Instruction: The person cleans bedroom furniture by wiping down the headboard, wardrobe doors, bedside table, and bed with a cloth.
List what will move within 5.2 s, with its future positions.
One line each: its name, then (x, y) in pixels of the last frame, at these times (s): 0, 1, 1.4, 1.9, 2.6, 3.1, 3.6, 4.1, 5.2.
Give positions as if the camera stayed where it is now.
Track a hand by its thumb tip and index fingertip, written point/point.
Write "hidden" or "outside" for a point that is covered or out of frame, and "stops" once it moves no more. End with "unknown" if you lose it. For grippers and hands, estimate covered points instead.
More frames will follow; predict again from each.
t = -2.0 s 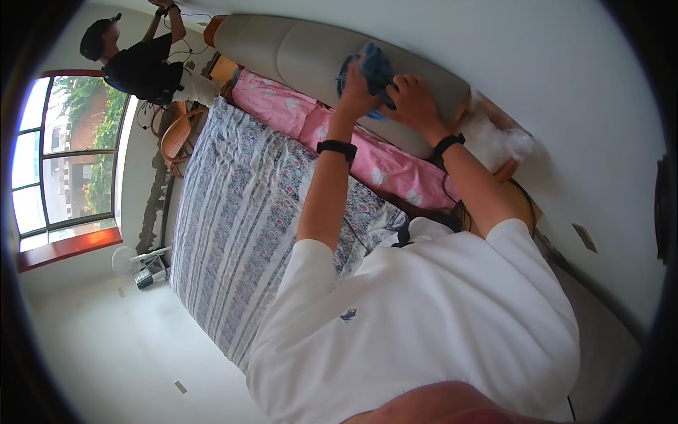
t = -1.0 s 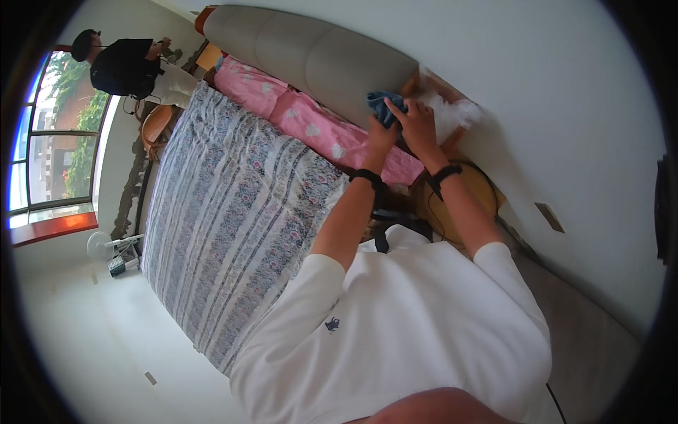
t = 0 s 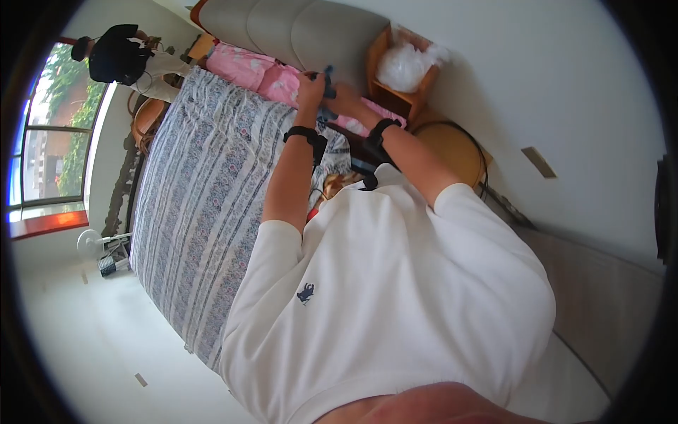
blue cleaning cloth: (327, 91) (371, 193) (411, 194) (466, 170) (434, 175) (442, 150) (447, 193) (462, 163) (443, 174)
left hand: (322, 68)/(321, 71) (367, 200)/(365, 189) (412, 198)/(411, 198) (414, 207)/(408, 198) (413, 191)/(412, 175) (414, 191)/(413, 174) (421, 190)/(411, 179) (421, 181)/(407, 174) (423, 194)/(415, 196)
right hand: (320, 100)/(327, 95) (366, 205)/(367, 191) (409, 189)/(411, 185) (461, 171)/(465, 166) (426, 177)/(424, 171) (439, 154)/(440, 147) (446, 195)/(443, 192) (460, 170)/(459, 165) (445, 170)/(447, 163)

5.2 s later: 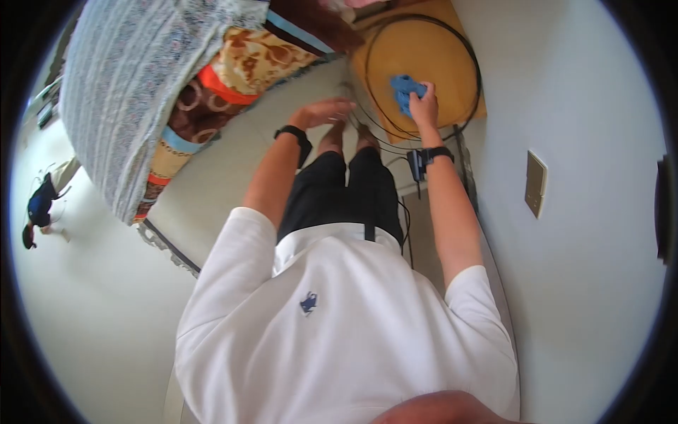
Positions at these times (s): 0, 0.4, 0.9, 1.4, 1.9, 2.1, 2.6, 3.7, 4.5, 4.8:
blue cleaning cloth: (406, 92) (385, 142) (254, 163) (180, 178) (193, 127) (202, 111) (218, 86) (168, 90) (150, 103) (146, 164)
striped floral bed sheet: (129, 74) (129, 74) (129, 74) (133, 89) (123, 82) (139, 75) (126, 75) (110, 124) (116, 113) (120, 115)
left hand: (355, 105)/(350, 97) (381, 162)/(385, 146) (241, 170)/(243, 149) (153, 181)/(172, 169) (175, 115)/(167, 108) (191, 102)/(177, 89) (206, 86)/(212, 81) (145, 183)/(145, 182) (149, 169)/(143, 165) (152, 183)/(148, 173)
right hand: (412, 90)/(422, 82) (397, 136)/(403, 127) (302, 138)/(308, 132) (231, 43)/(225, 22) (239, 31)/(233, 25) (278, 26)/(275, 26) (217, 76)/(202, 71) (166, 97)/(170, 79) (148, 112)/(157, 102) (142, 169)/(152, 161)

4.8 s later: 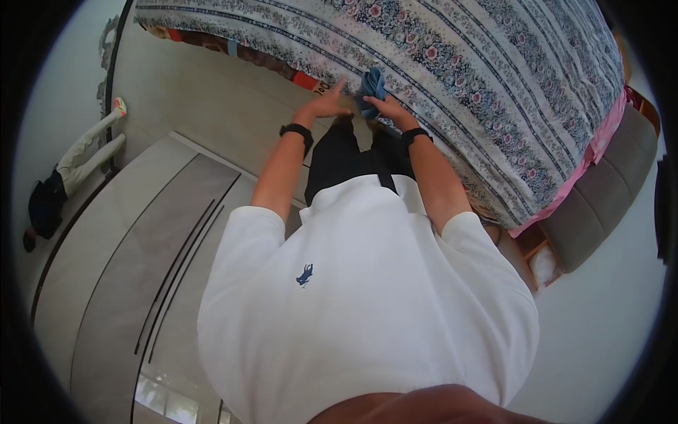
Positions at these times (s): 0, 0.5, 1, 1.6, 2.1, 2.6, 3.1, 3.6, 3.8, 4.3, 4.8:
blue cleaning cloth: (372, 90) (456, 100) (409, 57) (254, 13) (293, 11) (264, 14) (196, 10) (171, 22) (196, 8) (188, 5) (164, 6)
striped floral bed sheet: (466, 69) (447, 53) (384, 21) outside outside outside outside outside outside outside outside
left hand: (340, 104)/(336, 74) (386, 83)/(386, 58) (294, 55)/(305, 38) (236, 26)/(243, 6) (293, 20)/outside (262, 14)/outside (189, 7)/outside (167, 27)/(175, 12) (186, 16)/outside outside outside
right hand: (371, 94)/(375, 96) (460, 94)/(450, 102) (400, 56)/(407, 70) (219, 26)/(232, 31) (394, 57)/(396, 62) (335, 16)/(340, 17) (203, 7)/(211, 1) (184, 19)/(198, 1) (199, 1)/(210, 2) outside (155, 10)/outside

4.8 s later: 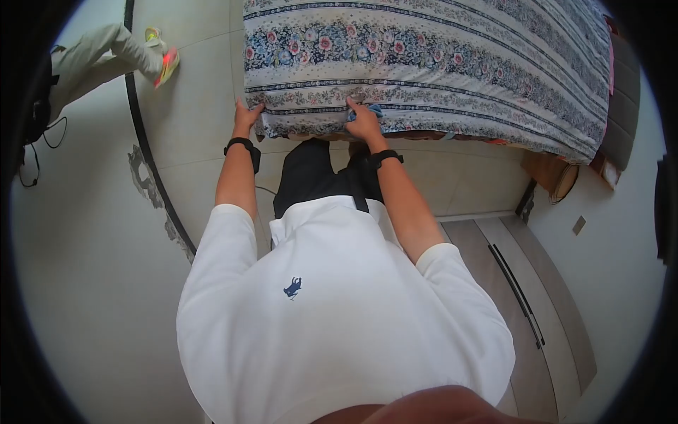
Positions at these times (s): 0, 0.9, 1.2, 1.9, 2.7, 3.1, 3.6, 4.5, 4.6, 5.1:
blue cleaning cloth: (367, 112) (322, 136) (326, 133) (387, 126) (363, 145) (369, 130) (409, 128) (435, 139) (434, 144) (489, 133)
striped floral bed sheet: (424, 58) (406, 64) (407, 65) (410, 40) (421, 51) (432, 62) (428, 56) (450, 57) (459, 56) (486, 72)
left hand: (262, 100)/(242, 93) (250, 107)/(245, 111) (244, 116)/(241, 120) (242, 65)/(237, 65) (255, 90)/(251, 95) (237, 104)/(229, 96) (294, 59)/(265, 59) (339, 84)/(320, 63) (338, 85)/(315, 67) (407, 102)/(377, 97)
right hand: (352, 119)/(354, 96) (313, 116)/(325, 114) (325, 114)/(332, 105) (354, 120)/(356, 118) (357, 126)/(355, 121) (371, 100)/(365, 102) (426, 120)/(418, 123) (451, 123)/(445, 130) (452, 127)/(446, 133) (507, 125)/(498, 126)

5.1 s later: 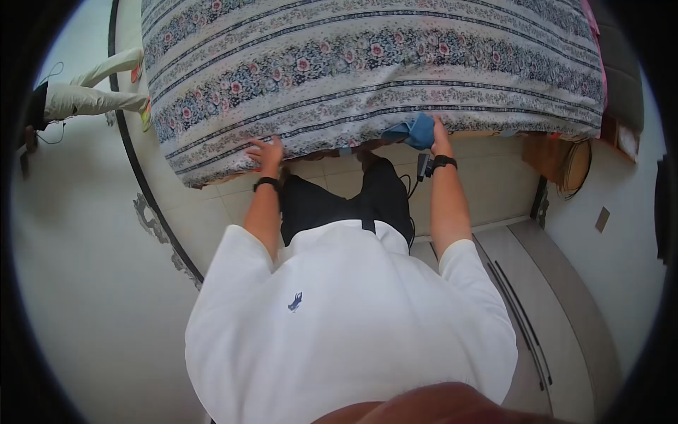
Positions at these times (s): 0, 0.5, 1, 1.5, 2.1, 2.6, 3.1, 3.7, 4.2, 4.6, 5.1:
blue cleaning cloth: (415, 130) (447, 148) (465, 163) (511, 129) (526, 135) (547, 152) (579, 138) (583, 151) (599, 140) (597, 141) (594, 118)
striped floral bed sheet: (366, 58) (384, 66) (404, 78) (453, 56) (501, 56) (529, 69) (543, 68) (543, 67) (546, 68) (537, 63) (523, 60)
left hand: (277, 130)/(249, 135) (363, 126)/(360, 137) (372, 144)/(373, 149) (419, 128)/(409, 138) (487, 127)/(483, 135) (510, 132)/(504, 131) (551, 123)/(538, 126) (556, 131)/(556, 142) (572, 132)/(573, 138) (568, 133)/(568, 140) (566, 108)/(557, 98)
right hand: (436, 112)/(430, 118) (455, 131)/(451, 133) (478, 145)/(475, 148) (522, 110)/(514, 115) (538, 121)/(529, 123) (553, 135)/(547, 141) (582, 124)/(578, 129) (583, 136)/(581, 137) (599, 123)/(597, 125) (596, 126)/(595, 128) (594, 105)/(592, 102)

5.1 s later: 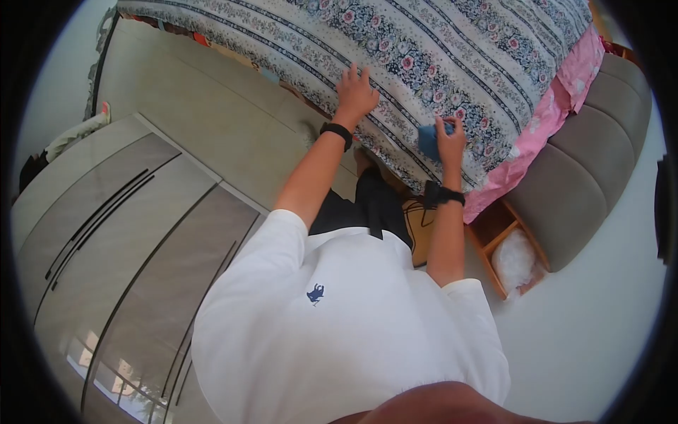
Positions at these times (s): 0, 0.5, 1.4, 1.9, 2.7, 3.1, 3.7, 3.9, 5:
blue cleaning cloth: (431, 141) (403, 139) (313, 112) (289, 49) (305, 35) (213, 12) (216, 10) (239, 42) (268, 55)
striped floral bed sheet: (413, 64) outside stops
left hand: (376, 94)/(367, 72) (390, 132)/(383, 119) (310, 101)/(310, 102) (282, 51)/(278, 37) (293, 43)/(292, 27) (202, 4)/(202, 3) (204, 8)/outside (204, 20)/(201, 6) (248, 46)/(266, 31)
right hand: (440, 118)/(448, 120) (414, 118)/(411, 118) (357, 118)/(365, 121) (285, 31)/(305, 28) (301, 25)/(315, 19) (213, 12)/(225, 5) (220, 20)/(228, 5) (236, 53)/(253, 47) (284, 72)/(293, 57)

